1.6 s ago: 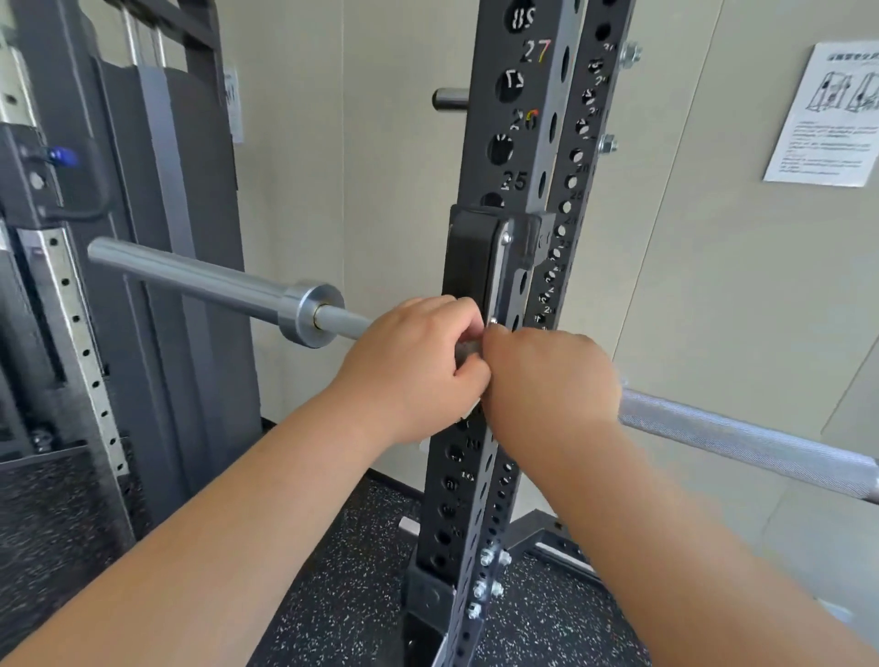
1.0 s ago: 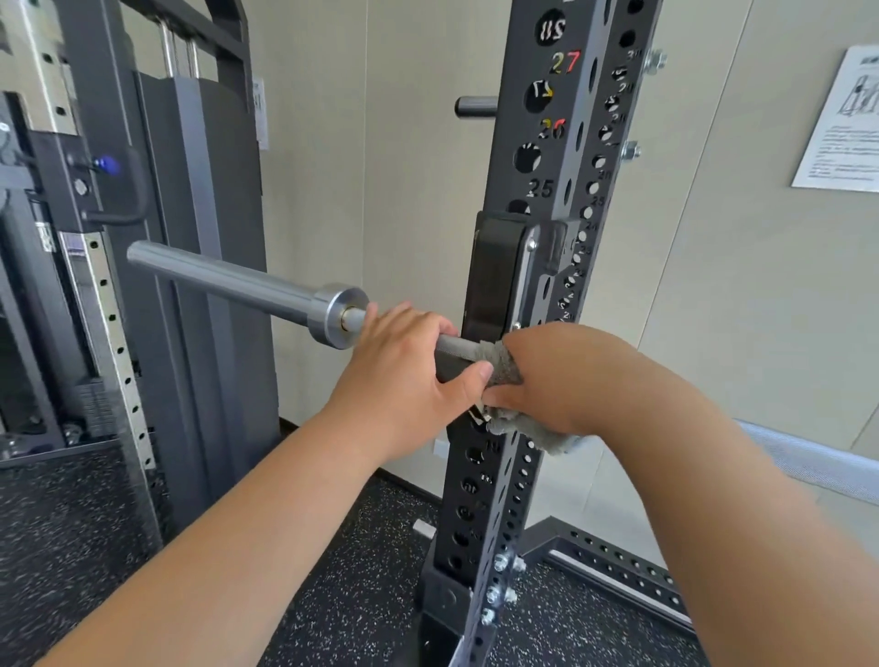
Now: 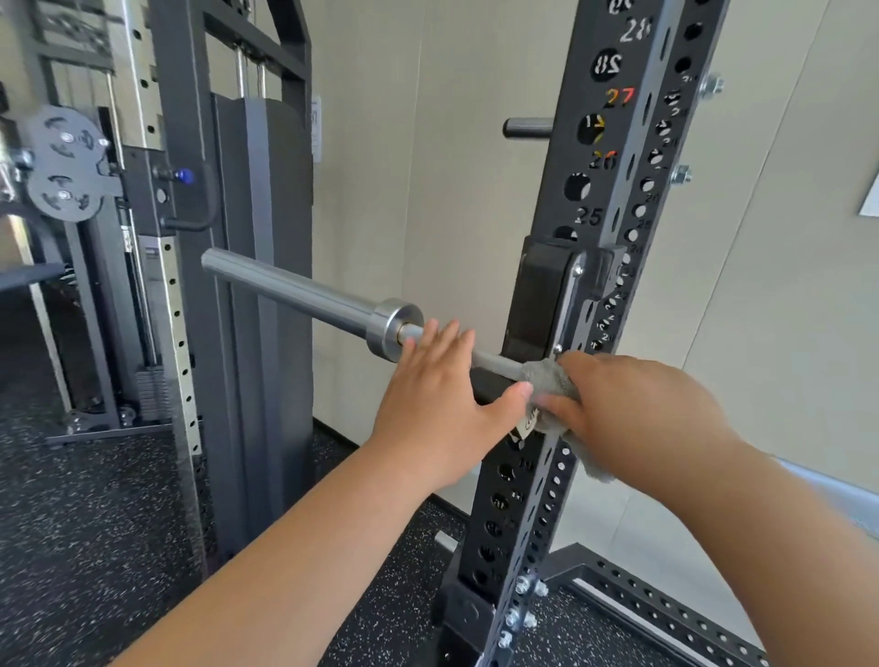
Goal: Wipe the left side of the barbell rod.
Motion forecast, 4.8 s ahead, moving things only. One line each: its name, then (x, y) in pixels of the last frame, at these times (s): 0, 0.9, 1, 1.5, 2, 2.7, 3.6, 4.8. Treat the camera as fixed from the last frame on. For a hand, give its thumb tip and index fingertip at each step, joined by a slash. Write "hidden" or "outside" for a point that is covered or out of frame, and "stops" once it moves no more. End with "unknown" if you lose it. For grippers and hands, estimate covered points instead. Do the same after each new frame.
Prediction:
gray cleaning cloth: (555, 399) (549, 446) (545, 427) (428, 372) (419, 378) (415, 379) (428, 328) (385, 333)
left hand: (522, 383)/(470, 323) (508, 416)/(454, 326) (483, 417)/(434, 326) (385, 371)/(380, 289) (368, 360)/(388, 280) (389, 362)/(402, 291) (382, 383)/(362, 300) (346, 401)/(350, 337)
right hand: (535, 392)/(579, 395) (485, 358)/(470, 383) (511, 349)/(466, 359) (378, 314)/(397, 364) (416, 357)/(392, 370) (404, 349)/(386, 363) (408, 294)/(404, 275) (351, 307)/(340, 289)

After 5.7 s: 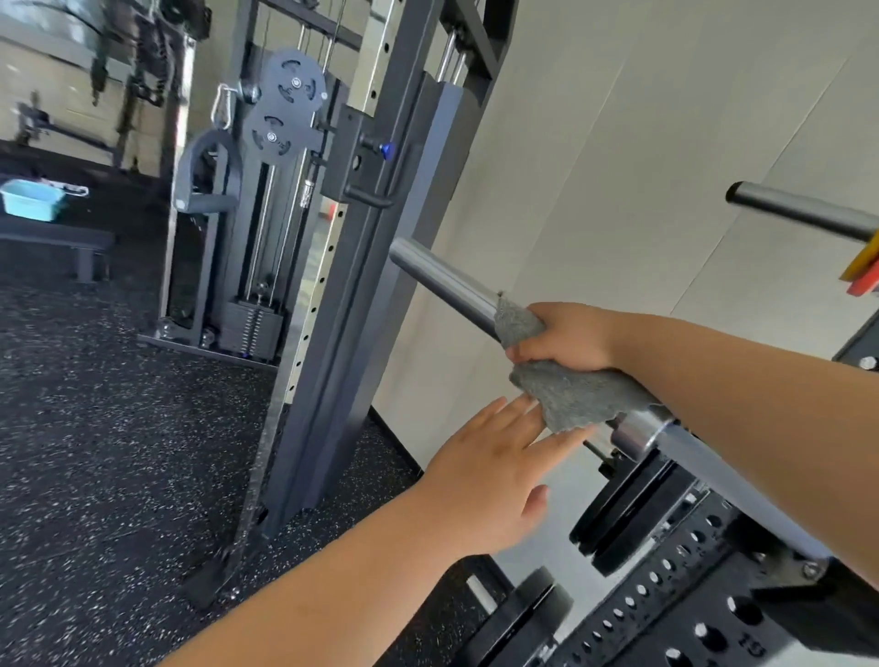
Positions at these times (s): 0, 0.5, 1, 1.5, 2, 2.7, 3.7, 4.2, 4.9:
gray cleaning cloth: (566, 382) (570, 392) (557, 384) (504, 353) (447, 313) (433, 287) (411, 276) stops
left hand: (543, 480)/(583, 410) (491, 369)/(501, 312) (454, 349)/(477, 280) (418, 323)/(446, 267) (403, 303)/(410, 248) (399, 306)/(406, 241) (452, 368)/(479, 305) (455, 353)/(484, 289) (442, 351)/(477, 291)
right hand: (503, 353)/(521, 345) (522, 374)/(511, 325) (515, 368)/(514, 318) (501, 361)/(469, 278) (415, 292)/(421, 264) (396, 269)/(400, 257) (383, 241)/(401, 240) (387, 268)/(406, 265) (383, 248)/(398, 241)

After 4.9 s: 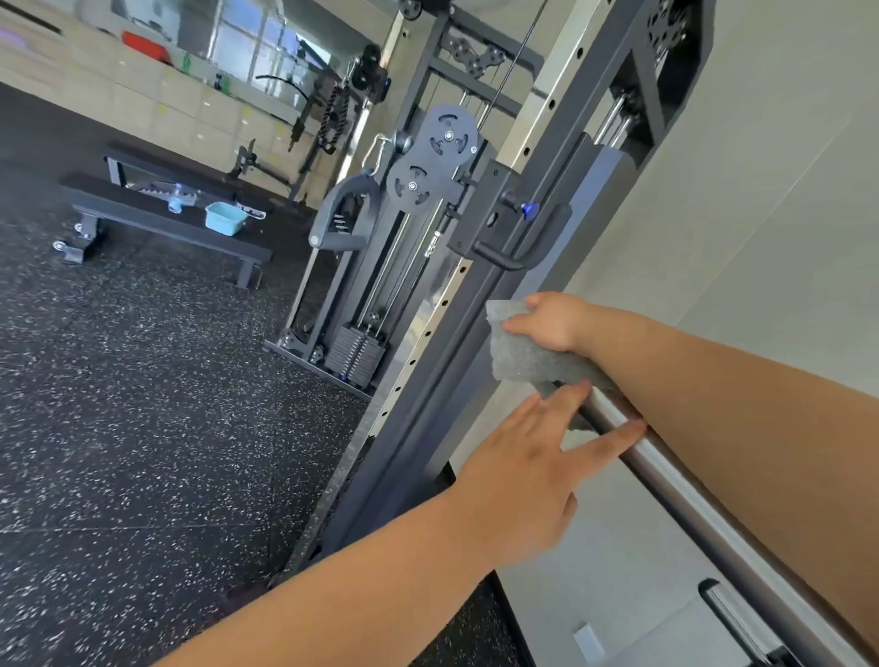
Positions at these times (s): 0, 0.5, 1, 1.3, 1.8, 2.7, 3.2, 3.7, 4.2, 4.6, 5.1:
gray cleaning cloth: (533, 358) (524, 356) (541, 367) (537, 356) (571, 385) outside outside outside outside outside outside
left hand: (561, 477)/(632, 412) (545, 470)/(618, 411) (554, 461)/(633, 403) (563, 477)/(623, 403) (574, 458)/(590, 427) (658, 493)/(715, 444) (781, 641)/(825, 533) outside/(813, 563) outside/(855, 587) outside outside
right hand: (507, 320)/(524, 312) (500, 333)/(517, 330) (511, 358)/(527, 360) (526, 316)/(521, 313) (548, 338)/(550, 346) (797, 666)/(797, 585) outside outside outside outside outside

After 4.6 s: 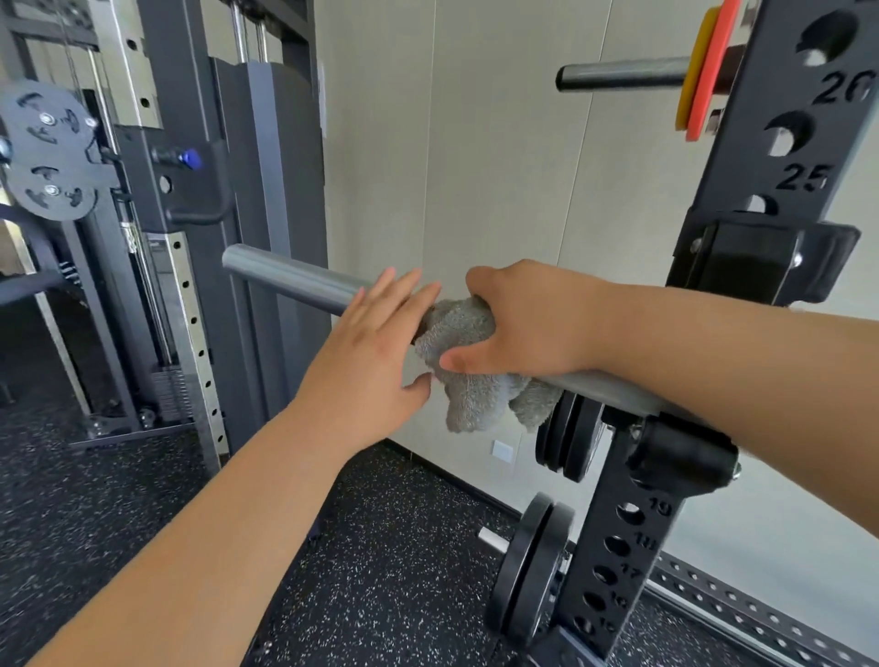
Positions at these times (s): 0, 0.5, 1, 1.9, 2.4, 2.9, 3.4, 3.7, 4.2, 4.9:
gray cleaning cloth: (478, 377) (481, 375) (491, 347) (580, 400) (575, 394) (577, 405) (573, 394) (576, 397) (582, 398) (589, 400)
left hand: (433, 373)/(430, 280) (429, 369)/(434, 278) (447, 387)/(435, 289) (507, 312)/(524, 285) (506, 308)/(531, 305) (502, 314)/(529, 307) (500, 315)/(526, 304) (490, 308)/(521, 304) (484, 288)/(510, 310) (479, 288)/(507, 310)
right hand: (440, 356)/(489, 315) (443, 360)/(485, 321) (478, 287)/(495, 315) (570, 370)/(576, 391) (540, 362)/(590, 360) (567, 331)/(531, 344) (538, 342)/(518, 323) (541, 355)/(534, 353) (564, 338)/(566, 364) (557, 348)/(561, 365)

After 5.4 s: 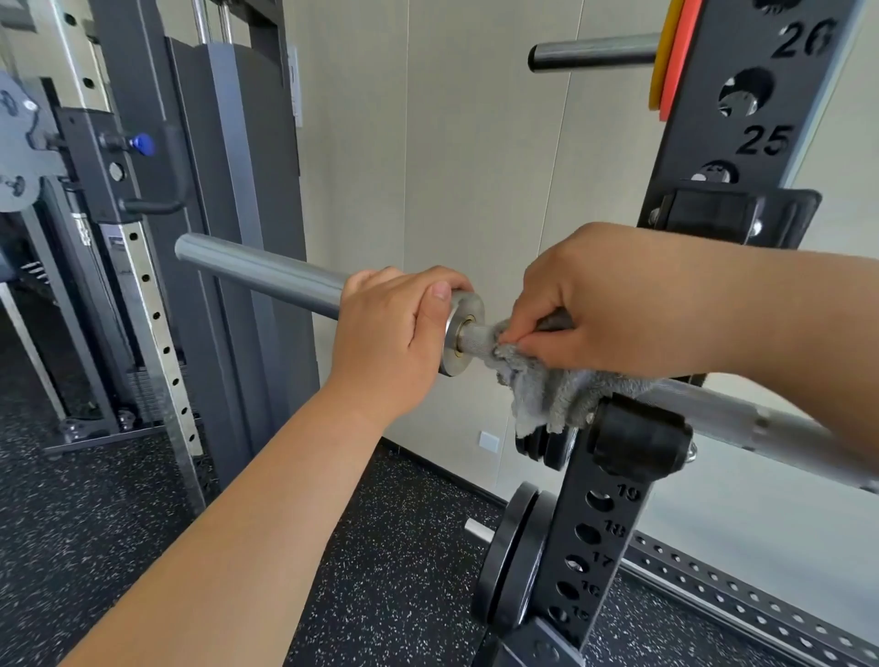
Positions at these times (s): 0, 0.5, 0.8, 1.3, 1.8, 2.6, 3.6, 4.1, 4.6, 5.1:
gray cleaning cloth: (552, 388) (540, 388) (542, 389) (536, 399) (517, 386) (518, 382) (546, 382) (532, 378) (524, 382) (543, 383)
left hand: (429, 271)/(467, 294) (428, 274)/(466, 292) (426, 275)/(463, 291) (440, 265)/(468, 298) (441, 262)/(468, 300) (441, 263)/(470, 294) (425, 300)/(453, 289) (442, 312)/(450, 288) stops
right hand: (507, 337)/(500, 355) (495, 348)/(503, 360) (500, 343)/(499, 361) (492, 358)/(493, 370) (469, 347)/(462, 353) (473, 338)/(457, 338) (525, 317)/(545, 343) (505, 314)/(505, 341) (468, 336)/(490, 351) (495, 326)/(535, 345)

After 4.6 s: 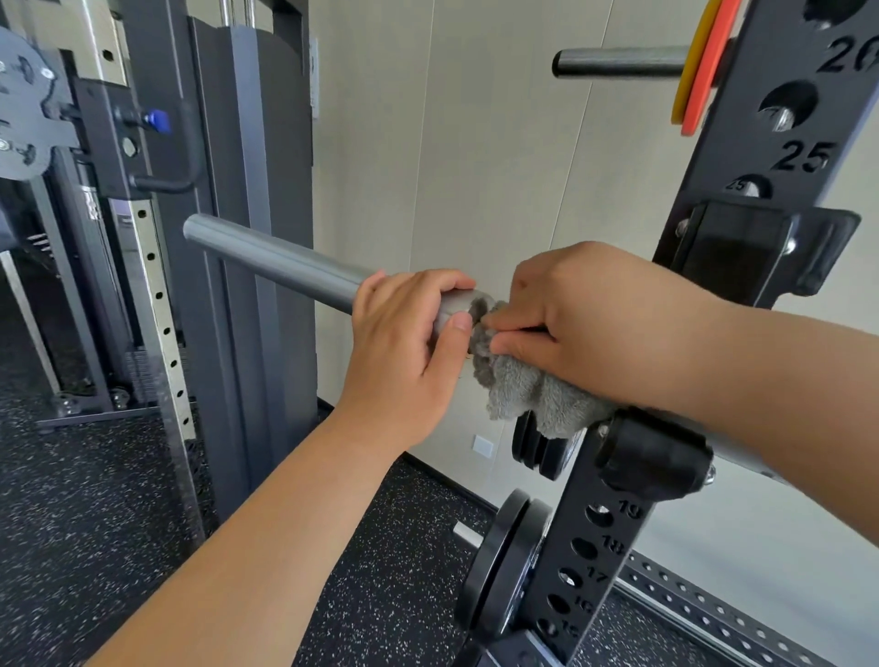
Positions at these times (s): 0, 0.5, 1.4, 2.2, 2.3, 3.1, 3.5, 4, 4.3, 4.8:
gray cleaning cloth: (536, 389) (554, 391) (546, 387) (553, 394) (545, 388) (538, 387) (539, 386) (564, 396) (545, 399) (547, 402)
left hand: (456, 305)/(466, 287) (457, 306)/(466, 287) (457, 309)/(470, 289) (460, 309)/(473, 286) (460, 308)/(471, 287) (451, 273)/(484, 293) (455, 271)/(487, 300) (448, 262)/(479, 293) (450, 264)/(470, 302) (448, 266)/(473, 296)
right hand: (481, 337)/(501, 354) (509, 329)/(548, 351) (520, 313)/(526, 338) (522, 320)/(499, 329) (505, 329)/(481, 324) (494, 339)/(491, 355) (491, 347)/(478, 325) (524, 359)/(504, 365) (508, 373)/(488, 381) (497, 369)/(482, 378)

